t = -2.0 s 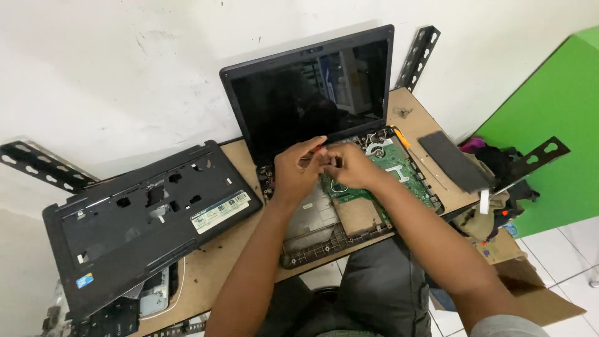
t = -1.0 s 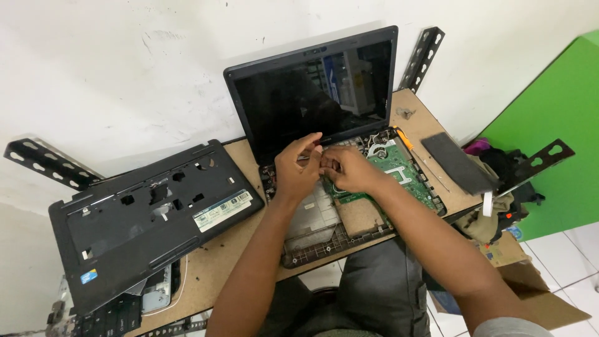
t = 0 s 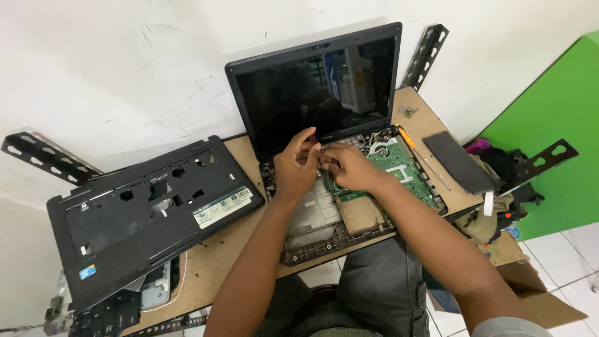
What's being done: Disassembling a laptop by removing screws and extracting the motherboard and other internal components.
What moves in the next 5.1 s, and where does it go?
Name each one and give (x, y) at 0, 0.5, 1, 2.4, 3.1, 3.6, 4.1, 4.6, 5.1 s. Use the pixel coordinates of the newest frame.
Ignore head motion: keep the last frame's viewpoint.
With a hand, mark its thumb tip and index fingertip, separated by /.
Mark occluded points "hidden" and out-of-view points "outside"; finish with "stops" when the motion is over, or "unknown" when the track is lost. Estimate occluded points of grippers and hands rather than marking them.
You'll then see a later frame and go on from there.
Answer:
left hand: (316, 145)/(312, 126) (318, 149)/(310, 127) (321, 149)/(307, 135) (323, 149)/(316, 132) (322, 149)/(322, 121) (325, 150)/(321, 129) (327, 148)/(321, 125) (322, 148)/(322, 127) (327, 149)/(322, 132)

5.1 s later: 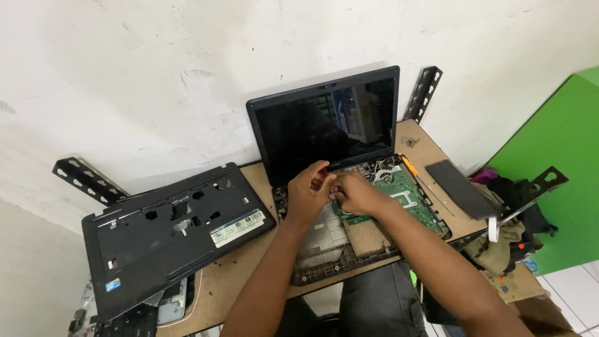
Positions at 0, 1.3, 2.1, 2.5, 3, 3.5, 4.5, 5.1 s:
left hand: (334, 174)/(329, 158) (327, 171)/(328, 158) (332, 171)/(325, 156) (330, 173)/(322, 159) (328, 170)/(320, 161) (327, 170)/(318, 163) (323, 168)/(315, 162) (323, 170)/(315, 159)
right hand: (334, 194)/(336, 196) (330, 192)/(332, 195) (326, 189)/(331, 192) (328, 191)/(330, 194) (328, 191)/(327, 192) (327, 191)/(326, 193) (328, 193)/(327, 191) (328, 189)/(326, 188)

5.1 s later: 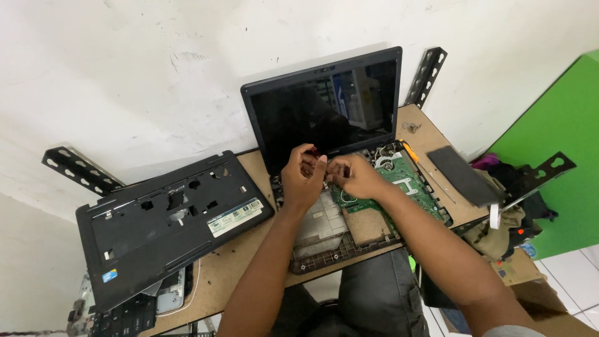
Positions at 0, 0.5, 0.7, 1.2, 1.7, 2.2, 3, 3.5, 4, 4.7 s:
small red-handled screwdriver: (314, 153) (330, 142) (331, 140) (333, 137) (334, 138) (338, 139) (335, 145) stops
left hand: (322, 157)/(313, 146) (332, 182)/(329, 179) (336, 183)/(331, 177) (337, 178)/(336, 175) (334, 178)/(335, 177) (333, 175)/(336, 174) (332, 178)/(333, 179) (334, 177)/(333, 177) stops
right hand: (327, 177)/(325, 176) (334, 169)/(332, 164) stops

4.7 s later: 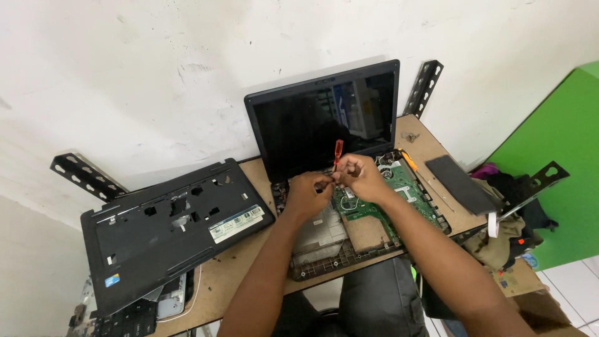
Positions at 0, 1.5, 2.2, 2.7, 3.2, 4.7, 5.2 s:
small red-handled screwdriver: (338, 152) (339, 156) (343, 149) (343, 149) (345, 150) (333, 165) (331, 167)
left hand: (334, 183)/(334, 182) (334, 181)/(336, 181) (333, 180)/(336, 175) (332, 179)/(336, 175) (333, 178)/(335, 175) (320, 195)/(323, 194) (322, 194)/(323, 194)
right hand: (333, 175)/(335, 171) (332, 178)/(337, 174) (334, 173)/(337, 172) (334, 174)/(338, 170) (333, 172)/(337, 170) (335, 187)/(334, 184) (333, 189)/(332, 185)

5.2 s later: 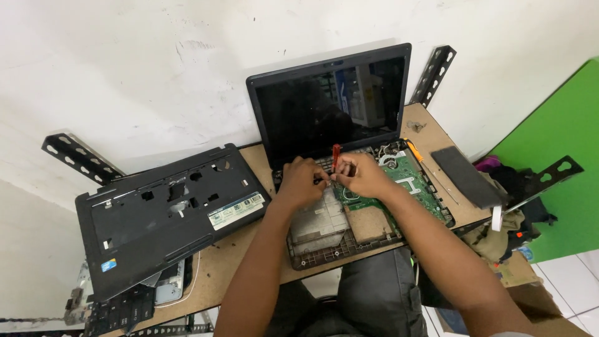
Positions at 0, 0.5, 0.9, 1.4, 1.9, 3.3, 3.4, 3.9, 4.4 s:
left hand: (325, 183)/(327, 182) (326, 183)/(327, 183) (326, 183)/(328, 181) (339, 154)/(338, 140) (342, 151)/(337, 142) (334, 149)/(327, 149) (337, 150)/(330, 151) (332, 149)/(325, 143) (336, 151)/(329, 141)

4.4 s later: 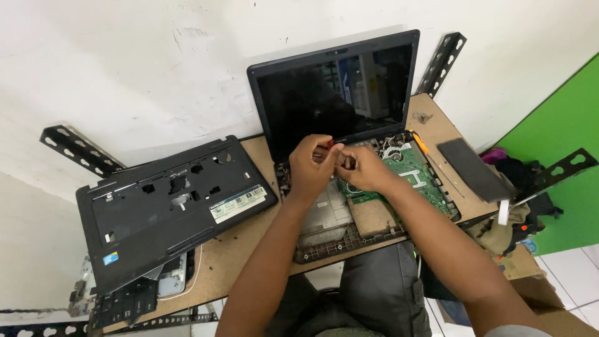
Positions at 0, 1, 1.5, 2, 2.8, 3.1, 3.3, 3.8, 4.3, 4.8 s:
left hand: (340, 143)/(332, 133) (333, 144)/(330, 132) (332, 146)/(332, 137) (336, 145)/(332, 136) (332, 146)/(333, 142) (333, 146)/(330, 147) (337, 146)/(335, 145) (336, 149)/(327, 150) (337, 148)/(330, 155) (345, 150)/(339, 153)

